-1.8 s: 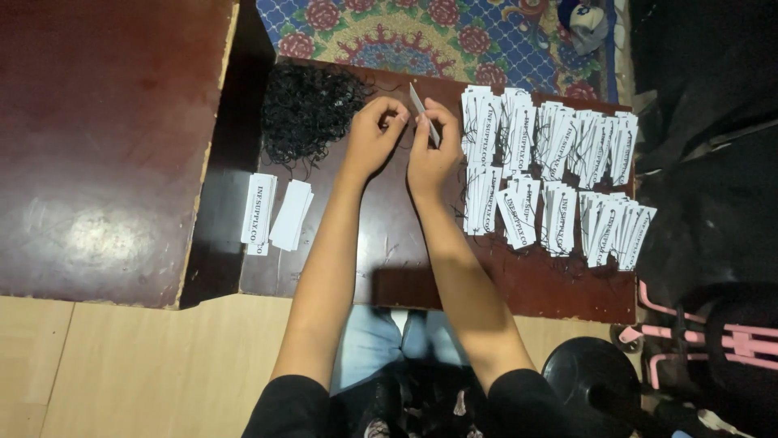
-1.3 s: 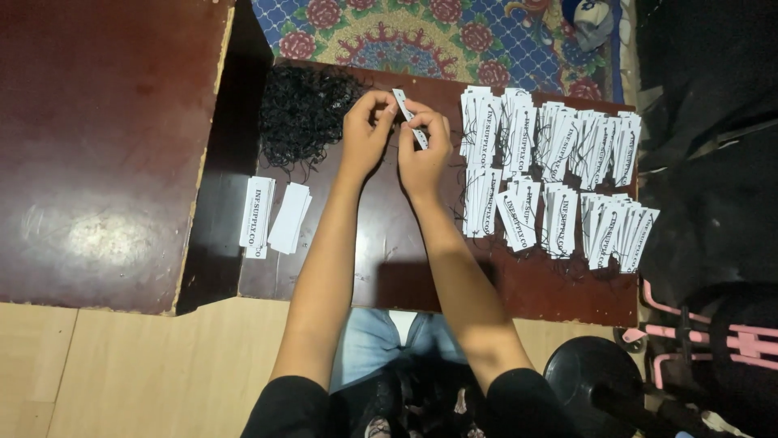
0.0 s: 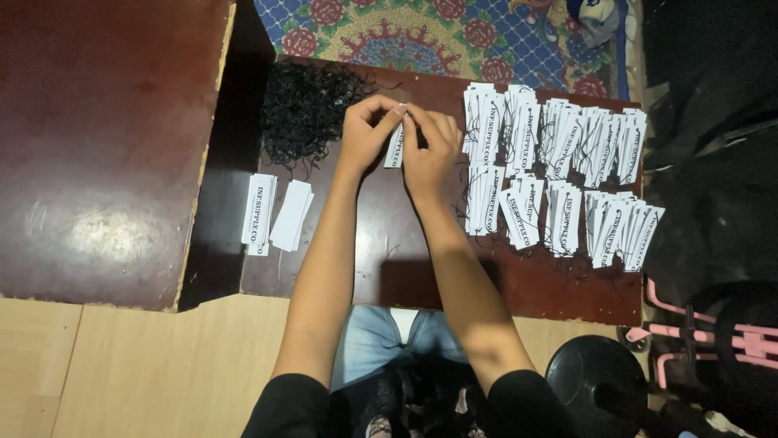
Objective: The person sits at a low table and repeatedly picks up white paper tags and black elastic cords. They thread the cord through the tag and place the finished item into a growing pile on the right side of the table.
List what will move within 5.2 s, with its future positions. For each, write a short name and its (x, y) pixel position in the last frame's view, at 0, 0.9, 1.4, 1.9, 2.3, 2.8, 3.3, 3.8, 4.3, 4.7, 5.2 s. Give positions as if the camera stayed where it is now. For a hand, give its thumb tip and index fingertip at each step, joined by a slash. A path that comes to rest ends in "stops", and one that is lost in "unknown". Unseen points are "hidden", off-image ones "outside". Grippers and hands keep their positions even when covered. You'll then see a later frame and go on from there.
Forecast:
white paper tag: (395, 141) (395, 116) (393, 105) (383, 100) (384, 102) (397, 109) (535, 61) (601, 159) (604, 150) hidden hidden
black elastic cord: (402, 109) (390, 110) (380, 105) (368, 90) (371, 90) hidden hidden hidden hidden hidden hidden
left hand: (405, 107)/(408, 107) (385, 94)/(387, 93) (374, 89)/(376, 88) (360, 84)/(365, 86) (365, 86)/(369, 89) (385, 88)/(387, 92) (383, 86)/(392, 101) (391, 88)/(398, 101) (398, 91)/(401, 105) stops
right hand: (406, 116)/(406, 106) (400, 133)/(397, 138) (389, 131)/(400, 128) (386, 127)/(386, 118) (385, 127)/(386, 120) (396, 136)/(401, 126) (519, 105)/(527, 89) (584, 205)/(600, 195) (579, 247)/(595, 244) (561, 237)/(577, 231) (509, 221)/(526, 213)

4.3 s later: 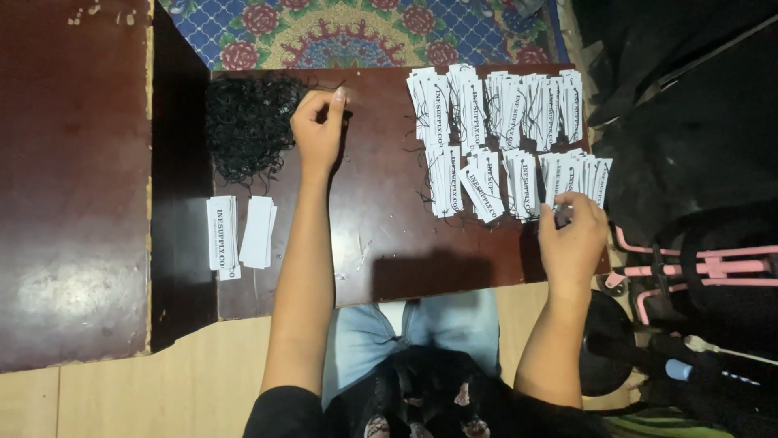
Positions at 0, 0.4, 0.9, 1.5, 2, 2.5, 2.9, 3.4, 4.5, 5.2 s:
black elastic cord: hidden hidden hidden hidden hidden (317, 121) (334, 107) (336, 108) stops
left hand: (342, 89)/(348, 102) (342, 90)/(347, 104) (342, 90)/(347, 102) (341, 91)/(346, 103) (298, 89)/(315, 101) (293, 86)/(314, 106) (331, 95)/(333, 132) (329, 91)/(341, 100) (336, 98)/(345, 100) (329, 95)/(337, 96)
right hand: (544, 209)/(558, 203) (526, 203)/(539, 194) (475, 197)/(490, 186) (484, 186)/(502, 173) (447, 181)/(460, 170) (325, 146)/(325, 139) (345, 118)/(343, 118) (340, 130)/(335, 125) (342, 126)/(344, 114) (344, 142)/(346, 150)

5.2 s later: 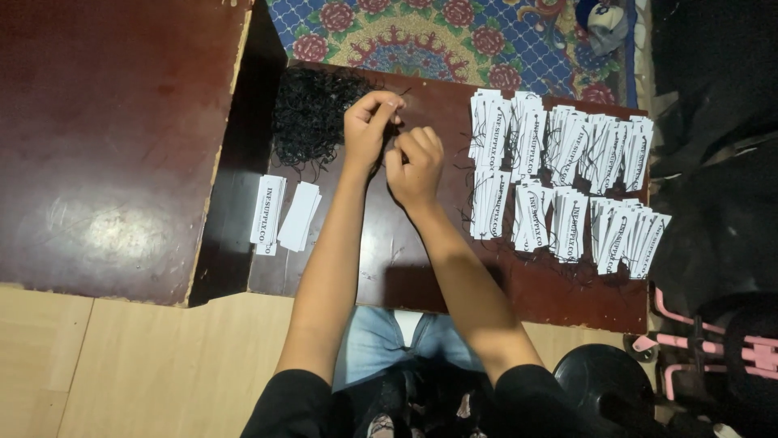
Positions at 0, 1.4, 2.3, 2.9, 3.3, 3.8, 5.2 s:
white paper tag: hidden (424, 143) (427, 131) (427, 130) (430, 132) (427, 131) (413, 117)
black elastic cord: (400, 118) (408, 95) (414, 111) (418, 113) (428, 116) (431, 113) (406, 100)
left hand: (394, 100)/(402, 102) (411, 104)/(411, 106) (420, 116)/(424, 112) (419, 114)/(425, 108) (425, 117)/(429, 113) (426, 115)/(433, 113) (403, 97)/(405, 100)
right hand: (399, 147)/(399, 155) (425, 133)/(424, 107) (418, 126)/(423, 118) (425, 122)/(428, 111) (431, 123)/(433, 110) (438, 119)/(436, 113) (411, 127)/(417, 122)

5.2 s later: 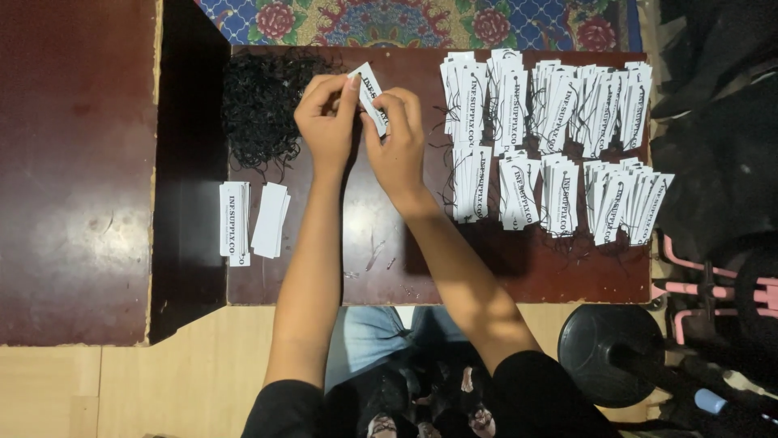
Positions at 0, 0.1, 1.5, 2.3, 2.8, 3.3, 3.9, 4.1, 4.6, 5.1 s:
white paper tag: (371, 100) (370, 99) (520, 190) (512, 196) stops
black elastic cord: hidden hidden hidden hidden (332, 109) (357, 90) (350, 114) (338, 105) (336, 74) (393, 122)
left hand: (354, 80)/(358, 82) (352, 79)/(355, 81) (350, 71)/(367, 77) (257, 79)/(306, 82) (260, 74)/(308, 83) (330, 70)/(349, 97) (306, 70)/(314, 63) (285, 71)/(294, 59) (320, 74)/(328, 64) (393, 124)/(388, 120)
right hand: (369, 113)/(374, 107) (369, 111)/(373, 104) (511, 212)/(530, 202) (350, 142)/(350, 123) (334, 119)/(337, 114) (378, 90)/(378, 78) (386, 114)/(373, 126) (395, 117)/(386, 126) (356, 115)/(348, 103) (271, 218)/(281, 189)

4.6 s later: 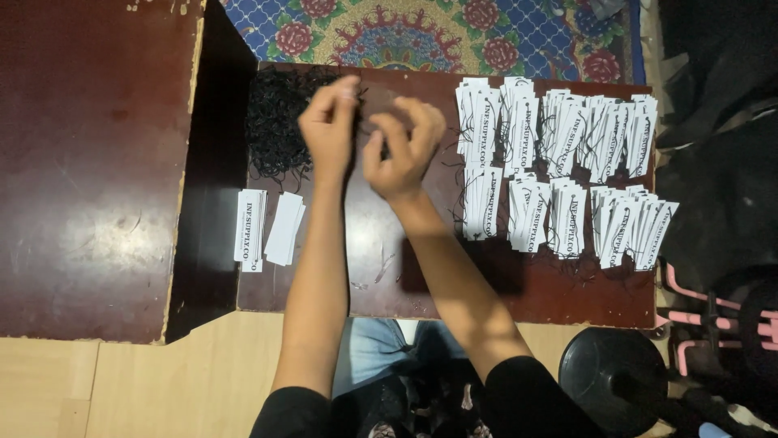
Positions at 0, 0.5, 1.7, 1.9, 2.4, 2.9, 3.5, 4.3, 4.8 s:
white paper tag: (284, 229) (284, 229) (287, 213) (298, 169) (402, 98) (405, 100) (395, 102) (384, 106) (387, 138)
black elastic cord: (362, 92) (412, 139) (407, 125) (400, 115) hidden hidden (370, 97) (365, 92) (380, 107)
left hand: (347, 91)/(356, 83) (412, 141)/(408, 137) (407, 127)/(404, 131) (395, 118)/(394, 120) (376, 103)/(383, 105) (372, 97)/(383, 103) (369, 99)/(381, 96) (362, 91)/(372, 83) (377, 100)/(388, 112)
right hand: (382, 130)/(375, 119) (289, 225)/(302, 197) (288, 194)/(292, 182) (314, 147)/(319, 137) (423, 100)/(440, 100) (418, 106)/(415, 100) (413, 111)/(402, 113) (408, 122)/(392, 125) (384, 107)/(383, 104)

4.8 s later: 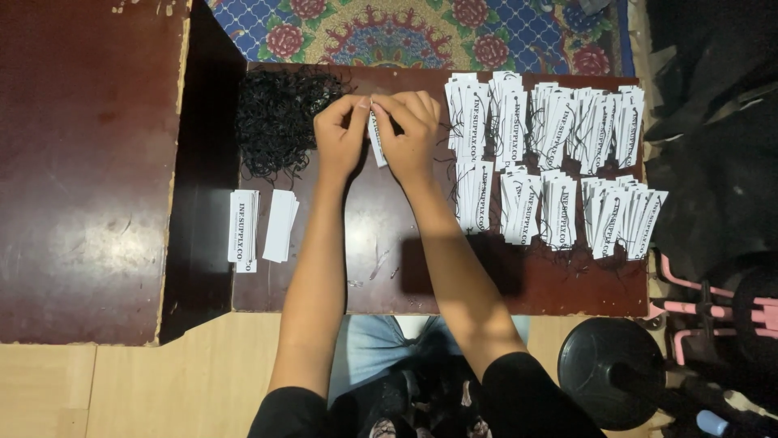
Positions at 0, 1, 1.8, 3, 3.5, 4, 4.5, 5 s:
white paper tag: (378, 134) (339, 104) (345, 101) (478, 40) (514, 116) (507, 123) stops
black elastic cord: (370, 103) (347, 112) (325, 90) hidden hidden hidden hidden hidden
black elastic cord: hidden hidden hidden hidden hidden hidden (344, 123) (377, 119)
left hand: (367, 97)/(378, 108) (308, 89)/(319, 80) (318, 89)/(330, 82) (323, 90)/(332, 73) (343, 91)/(358, 87) (264, 111)/(312, 111) (299, 88)/(331, 116) (362, 90)/(373, 96)
right hand: (374, 104)/(372, 100) (378, 120)/(373, 115) (355, 125)/(350, 112) (462, 78)/(468, 64) (513, 138)/(521, 130) (356, 145)/(355, 129) (354, 120)/(352, 120) (394, 131)/(389, 144)

